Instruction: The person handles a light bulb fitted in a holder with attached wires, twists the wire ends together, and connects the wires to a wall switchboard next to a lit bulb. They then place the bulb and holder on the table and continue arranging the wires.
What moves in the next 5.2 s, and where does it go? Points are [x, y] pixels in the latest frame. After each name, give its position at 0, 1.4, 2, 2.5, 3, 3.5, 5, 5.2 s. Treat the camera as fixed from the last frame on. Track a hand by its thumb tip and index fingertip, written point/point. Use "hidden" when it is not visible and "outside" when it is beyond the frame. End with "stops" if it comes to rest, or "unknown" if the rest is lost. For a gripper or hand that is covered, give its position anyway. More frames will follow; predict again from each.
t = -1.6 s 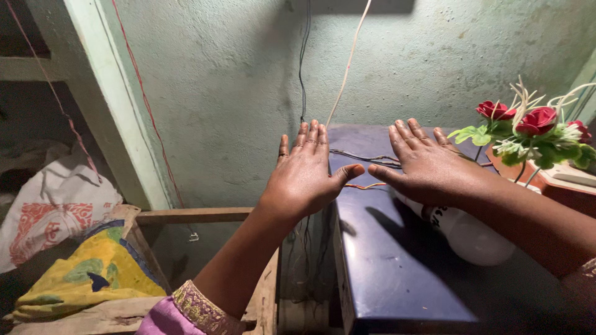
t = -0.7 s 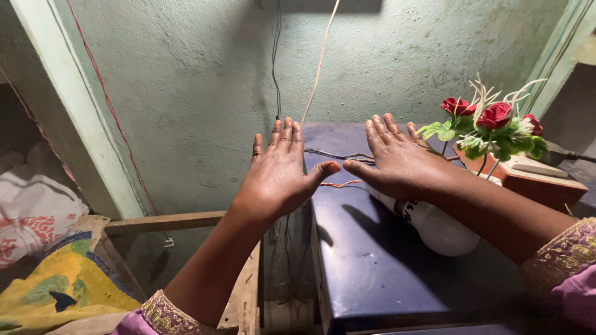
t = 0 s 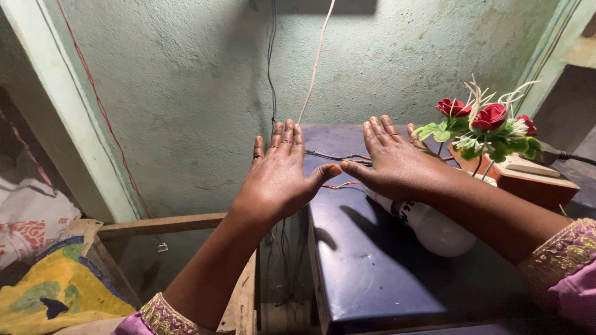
white light bulb in holder: [427, 222] [427, 222] [427, 222] [427, 222] [427, 222] [427, 222] [413, 213] [412, 210]
red and yellow twisted wires: [335, 187] [335, 187] [335, 187] [335, 187] [335, 187] [335, 187] [323, 167] [315, 164]
left hand: [340, 169]/[293, 125] [340, 170]/[295, 126] [343, 168]/[299, 124] [343, 170]/[303, 126] [342, 172]/[301, 125] [333, 175]/[301, 129] [310, 183]/[312, 176] [303, 173]/[303, 166]
right hand: [345, 166]/[371, 124] [346, 165]/[372, 123] [346, 165]/[373, 123] [346, 162]/[373, 123] [354, 165]/[376, 125] [365, 170]/[374, 152] [348, 150]/[361, 149] [352, 144]/[367, 142]

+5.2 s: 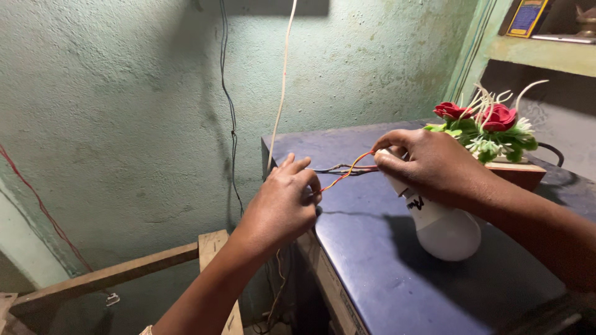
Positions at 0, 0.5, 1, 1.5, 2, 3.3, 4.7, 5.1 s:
white light bulb in holder: [434, 216] [432, 210] [436, 212] [438, 218] [432, 228] [408, 184] [333, 56] [318, 0]
red and yellow twisted wires: [331, 184] [312, 175] [305, 178] [304, 160] [315, 141] [278, 169] [273, 95] [272, 97]
left hand: [319, 197]/[316, 188] [302, 180]/[302, 180] [297, 180]/[292, 180] [293, 159]/[295, 164] [302, 135]/[305, 141] [271, 140]/[283, 156] [257, 90]/[275, 96] [266, 73]/[291, 91]
right hand: [373, 159]/[379, 153] [378, 156]/[380, 149] [376, 160]/[380, 151] [373, 163]/[378, 156] [354, 179]/[362, 165] [349, 134]/[359, 122] [314, 96]/[303, 95] [304, 70]/[306, 66]

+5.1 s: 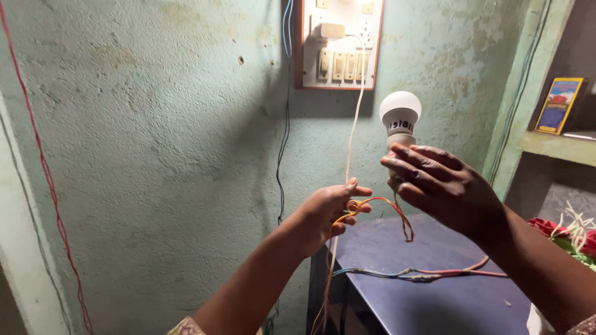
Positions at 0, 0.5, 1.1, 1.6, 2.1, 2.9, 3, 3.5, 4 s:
white light bulb in holder: [400, 126] [407, 116] [403, 116] [393, 119] [381, 116] [352, 41] [347, 36] [344, 33] [353, 60]
red and yellow twisted wires: [359, 205] [383, 200] [392, 198] [390, 195] [385, 210] [373, 172] [371, 173] [397, 170] [400, 180]
left hand: [353, 183]/[370, 196] [389, 151]/[402, 164] [392, 147]/[407, 156] [384, 139]/[396, 164] [372, 122]/[402, 141] [350, 53]/[374, 76] [345, 47]/[366, 62] [335, 45]/[354, 54] [342, 73]/[374, 100]
right hand: [400, 188]/[403, 186] [409, 188]/[405, 176] [408, 186]/[404, 175] [408, 188]/[404, 177] [400, 187]/[398, 160] [398, 235]/[372, 241] [392, 251]/[361, 240] [420, 193]/[429, 187] [433, 192]/[440, 199]

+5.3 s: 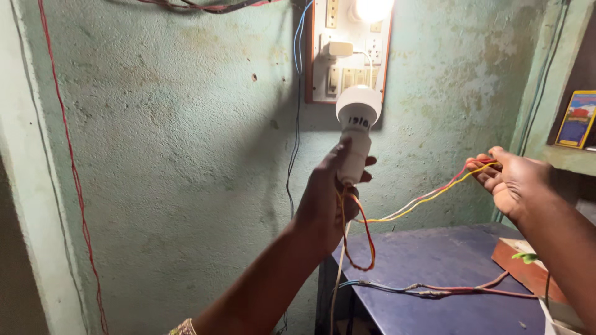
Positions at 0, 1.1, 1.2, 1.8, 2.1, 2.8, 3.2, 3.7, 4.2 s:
white light bulb in holder: [357, 126] [333, 131] [331, 129] [345, 111] [352, 106] [352, 90] [368, 90] [351, 85] [335, 77]
red and yellow twisted wires: [396, 214] [433, 246] [442, 248] [425, 239] [419, 247] [430, 246] [425, 228] [417, 215] [418, 221]
left hand: [340, 141]/[370, 160] [325, 148]/[351, 161] [326, 147]/[352, 157] [387, 133]/[379, 146] [409, 130]/[395, 144] [418, 125]/[398, 141] [431, 133]/[408, 143] [422, 119]/[402, 117] [413, 109]/[403, 111]
right hand: [497, 150]/[492, 156] [471, 144]/[456, 146] [462, 146]/[449, 148] [428, 152]/[417, 158] [428, 158]/[412, 165] [441, 134]/[431, 134] [435, 124]/[427, 123] [429, 129]/[423, 125] [425, 134]/[426, 127]

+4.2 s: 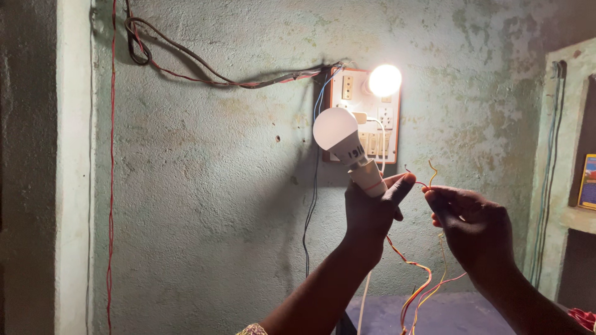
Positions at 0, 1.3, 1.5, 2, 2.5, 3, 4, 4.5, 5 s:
white light bulb in holder: [347, 149] [338, 143] [346, 143] [358, 144] [359, 144] [350, 148] [366, 147] [359, 145] [360, 147]
red and yellow twisted wires: [428, 282] [424, 328] [428, 329] [424, 323] [429, 331] [433, 333] outside outside outside
left hand: [414, 177]/[407, 178] [390, 182]/[368, 176] [396, 181]/[382, 178] [398, 193]/[377, 179] [383, 195]/[364, 183] [386, 184]/[382, 194] [403, 189]/[392, 184] [401, 187]/[399, 184] [402, 188]/[396, 179]
right hand: [429, 198]/[430, 191] [446, 192]/[448, 190] [446, 195]/[448, 188] [447, 198]/[445, 188] [461, 194]/[457, 188] [449, 203]/[448, 193] [441, 214]/[431, 202] stops

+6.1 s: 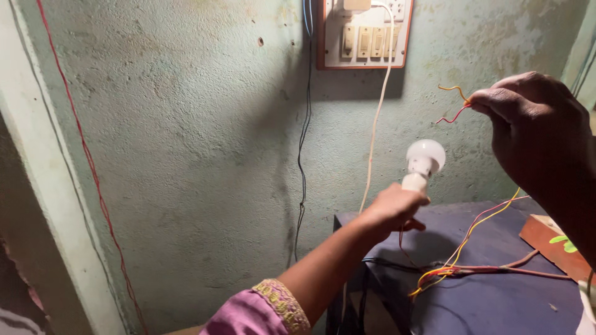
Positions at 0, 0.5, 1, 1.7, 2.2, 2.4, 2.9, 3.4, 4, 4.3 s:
white light bulb in holder: [422, 166] [424, 216] [429, 220] [412, 215] [418, 215] [438, 223] stops
red and yellow twisted wires: [456, 256] [455, 238] [453, 236] [454, 238] [461, 235] [474, 235] [481, 232] [503, 193] [505, 235] [500, 243]
left hand: [428, 200]/[421, 204] [424, 238]/[410, 234] [416, 255]/[402, 243] [422, 247]/[395, 239] [431, 238]/[400, 234] [443, 212]/[416, 196] [455, 106]/[456, 96] [446, 123]/[457, 121] [469, 153]/[475, 151] [468, 167]/[473, 161]
right hand: [477, 104]/[478, 104] [479, 100]/[481, 103] [482, 96]/[484, 98] [487, 93]/[490, 97] [493, 91]/[495, 95] [486, 94]/[487, 92] [456, 119]/[457, 112] [496, 101]/[487, 95] [492, 121]/[481, 115] [481, 129]/[477, 120]

